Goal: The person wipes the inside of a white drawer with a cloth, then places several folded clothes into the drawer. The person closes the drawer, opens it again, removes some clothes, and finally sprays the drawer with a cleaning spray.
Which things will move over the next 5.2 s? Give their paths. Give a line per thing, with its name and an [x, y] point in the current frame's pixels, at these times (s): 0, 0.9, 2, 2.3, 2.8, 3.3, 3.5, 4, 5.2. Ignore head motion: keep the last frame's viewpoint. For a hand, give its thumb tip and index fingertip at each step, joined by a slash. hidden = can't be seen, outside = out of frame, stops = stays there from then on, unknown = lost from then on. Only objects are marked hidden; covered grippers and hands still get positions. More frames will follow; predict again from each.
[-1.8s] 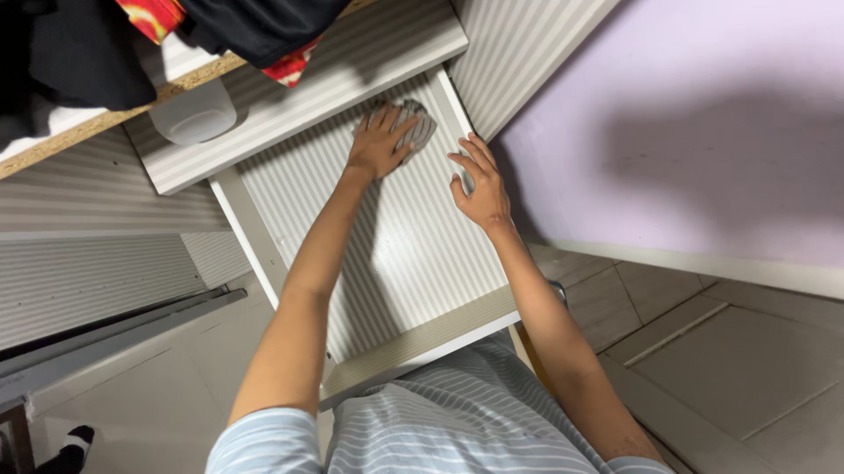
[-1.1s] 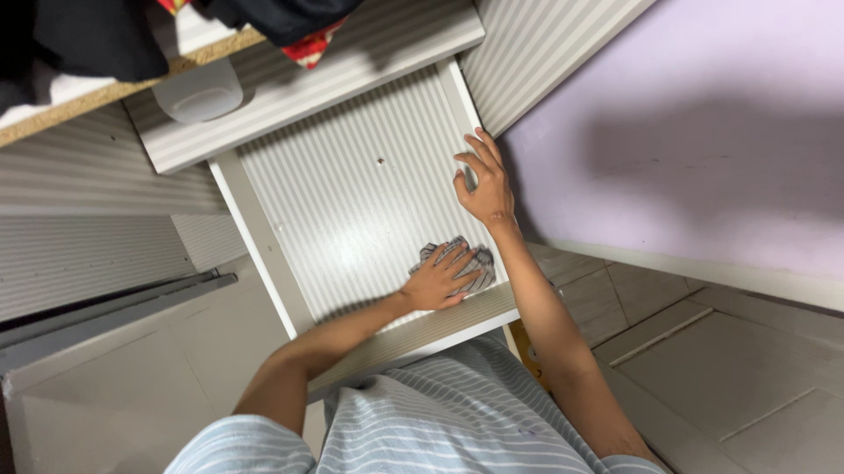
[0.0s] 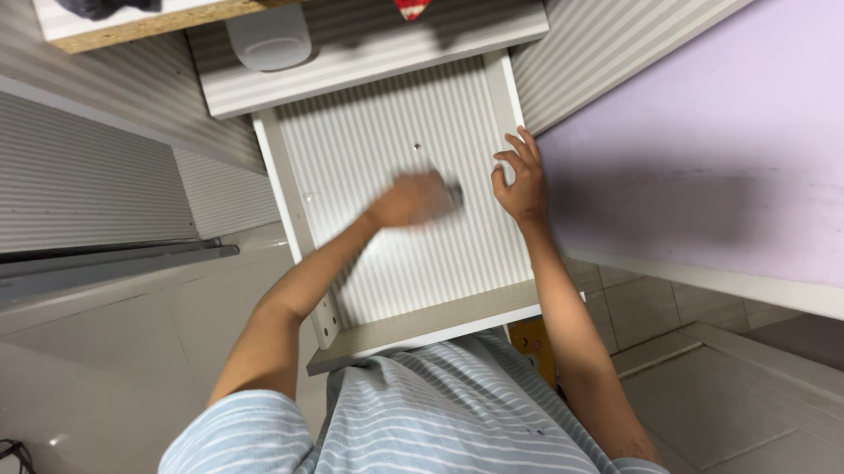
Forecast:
grey checked cloth: [431, 195] [442, 239] [365, 227] [415, 267] [346, 270] [378, 286] [354, 249] [365, 296] [391, 255]
left hand: [446, 214]/[455, 198] [331, 185]/[332, 168] [315, 182]/[309, 172] [315, 183]/[308, 167] [316, 180]/[304, 160] [303, 177]/[289, 154] [300, 176]/[288, 153] [303, 175]/[289, 152] [314, 174]/[303, 159]
right hand: [502, 166]/[498, 160] [442, 266]/[422, 229] [358, 252]/[345, 226] [433, 291]/[401, 278] [344, 293]/[327, 274] [396, 304]/[374, 300] [371, 270]/[347, 259] [383, 318]/[362, 312] [403, 284]/[383, 266]

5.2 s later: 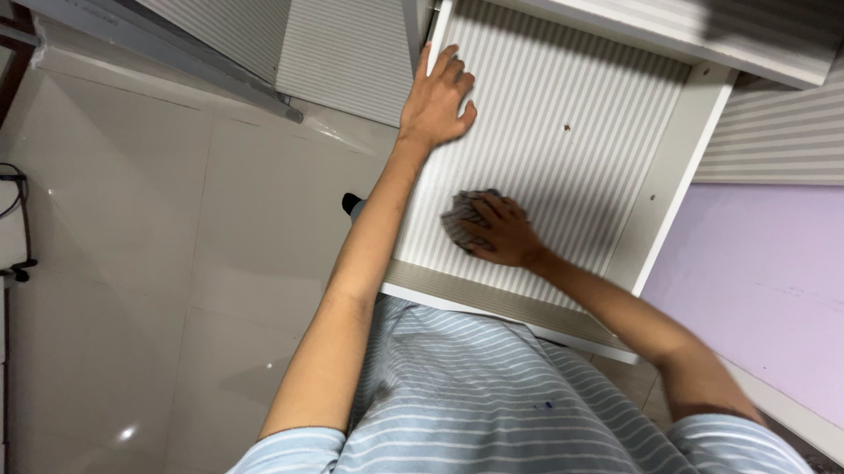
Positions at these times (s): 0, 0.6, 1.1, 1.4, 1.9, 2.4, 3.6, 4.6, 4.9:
grey checked cloth: [476, 221] [492, 251] [431, 239] [557, 160] [471, 251] [536, 138] [457, 246] [490, 203] [498, 135]
left hand: [468, 103]/[466, 82] [470, 104]/[467, 85] [470, 108]/[467, 88] [473, 108]/[472, 90] [470, 111]/[470, 94] [474, 113]/[474, 96] [440, 93]/[463, 74] stops
right hand: [472, 254]/[463, 227] [495, 279]/[478, 263] [433, 265]/[415, 247] [534, 177]/[535, 146] [471, 282]/[452, 254] [512, 150]/[519, 123] [464, 276]/[440, 251] [472, 223]/[454, 200] [470, 156]/[476, 119]

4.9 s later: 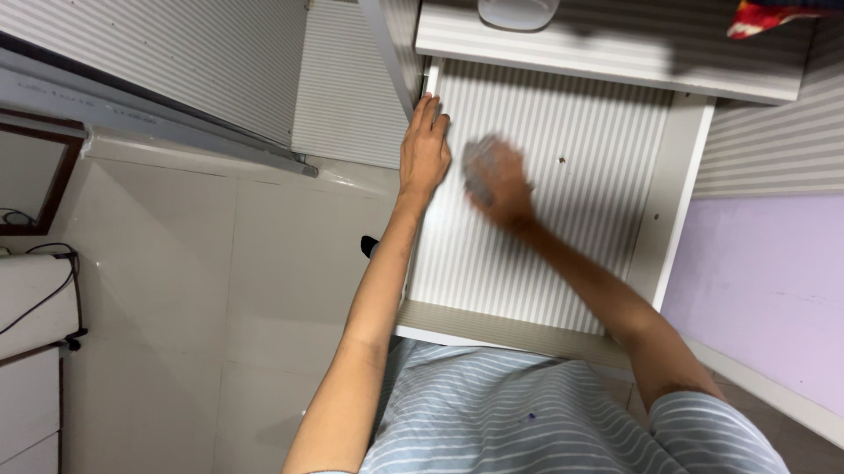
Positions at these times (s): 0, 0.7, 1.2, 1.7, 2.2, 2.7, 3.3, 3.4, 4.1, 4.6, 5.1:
grey checked cloth: [491, 169] [547, 125] [513, 215] [533, 130] [613, 131] [482, 99] [463, 208] [477, 205] [471, 244] [464, 191] [550, 181]
right hand: [467, 191]/[468, 156] [515, 141]/[545, 108] [502, 222]/[504, 219] [500, 150]/[532, 116] [591, 146]/[618, 121] [462, 112]/[480, 78] [458, 235]/[446, 201] [481, 233]/[464, 203] [474, 269]/[459, 236] [440, 212]/[447, 178] [531, 200]/[533, 175]

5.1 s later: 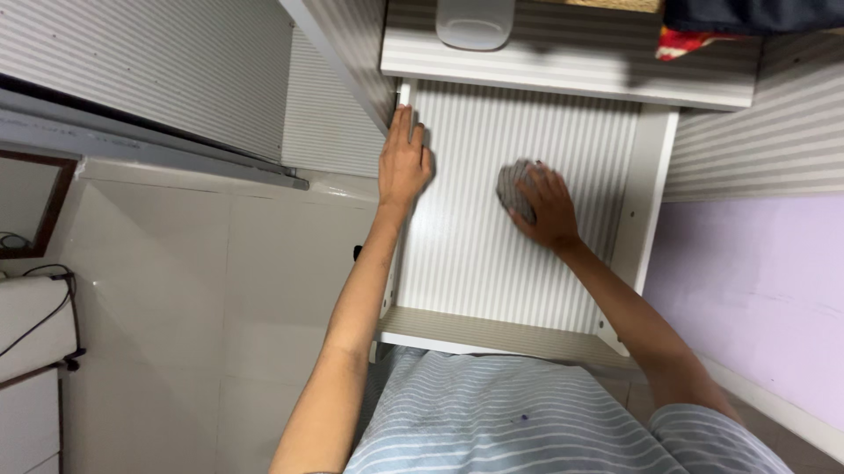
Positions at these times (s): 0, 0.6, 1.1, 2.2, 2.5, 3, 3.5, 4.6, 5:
grey checked cloth: [526, 190] [518, 162] [488, 167] [448, 246] [497, 177] [476, 195] [478, 202] [467, 216] [544, 154]
left hand: [418, 147]/[418, 128] [424, 152]/[420, 124] [431, 141]/[430, 109] [453, 124]/[446, 92] [456, 130]/[453, 107] [464, 133]/[459, 106] [460, 147]/[458, 120] [449, 146]/[462, 112] [449, 146]/[461, 112]
right hand: [509, 209]/[510, 185] [501, 180]/[511, 149] [475, 188]/[482, 152] [455, 265]/[437, 244] [495, 195]/[488, 169] [475, 220]/[470, 186] [467, 220]/[464, 190] [469, 238]/[457, 215] [513, 165]/[542, 135]

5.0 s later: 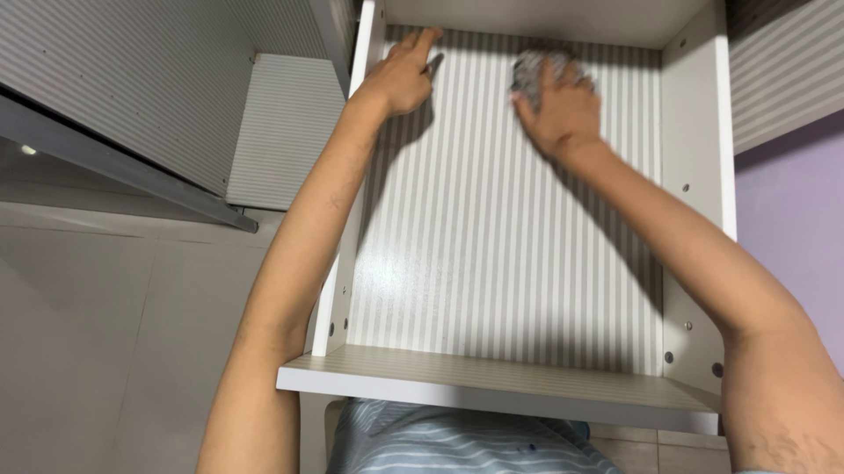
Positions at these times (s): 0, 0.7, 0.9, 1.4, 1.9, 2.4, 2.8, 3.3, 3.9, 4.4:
grey checked cloth: [550, 83] [584, 80] [513, 135] [607, 91] [514, 113] [591, 115] [502, 126] [413, 228] [409, 211] [421, 181]
left hand: [422, 76]/[437, 29] [426, 89]/[439, 70] [431, 87]/[441, 75] [429, 89]/[440, 79] [423, 93]/[439, 83] [425, 92]/[439, 87] [425, 93]/[440, 87] [417, 96]/[438, 73] [415, 66]/[435, 42] [417, 69]/[428, 48]
right hand: [510, 100]/[545, 61] [545, 95]/[585, 58] [472, 160]/[505, 113] [570, 78]/[609, 51] [477, 127]/[503, 89] [552, 102]/[598, 85] [477, 146]/[495, 106] [407, 265]/[385, 222] [404, 245]/[380, 207] [406, 216]/[391, 176]

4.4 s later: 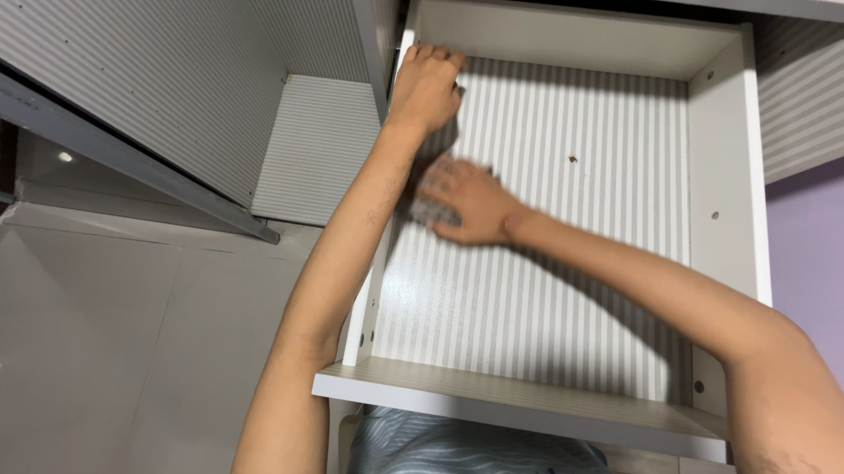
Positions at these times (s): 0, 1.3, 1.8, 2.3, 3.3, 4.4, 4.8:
grey checked cloth: [448, 194] [582, 284] [616, 186] [626, 158] [609, 165] [610, 163] [638, 282]
left hand: [447, 85]/[459, 65] [575, 333]/[612, 293] [630, 225]/[647, 179] [654, 192]/[662, 152] [656, 178]/[643, 147] [648, 190]/[639, 176] [646, 317]/[658, 301]
right hand: [432, 227]/[418, 188] [667, 86]/[696, 66] [662, 93]/[688, 71] [666, 91]/[688, 62] [666, 94]/[688, 75] [665, 96]/[686, 84] [669, 97]/[689, 83]

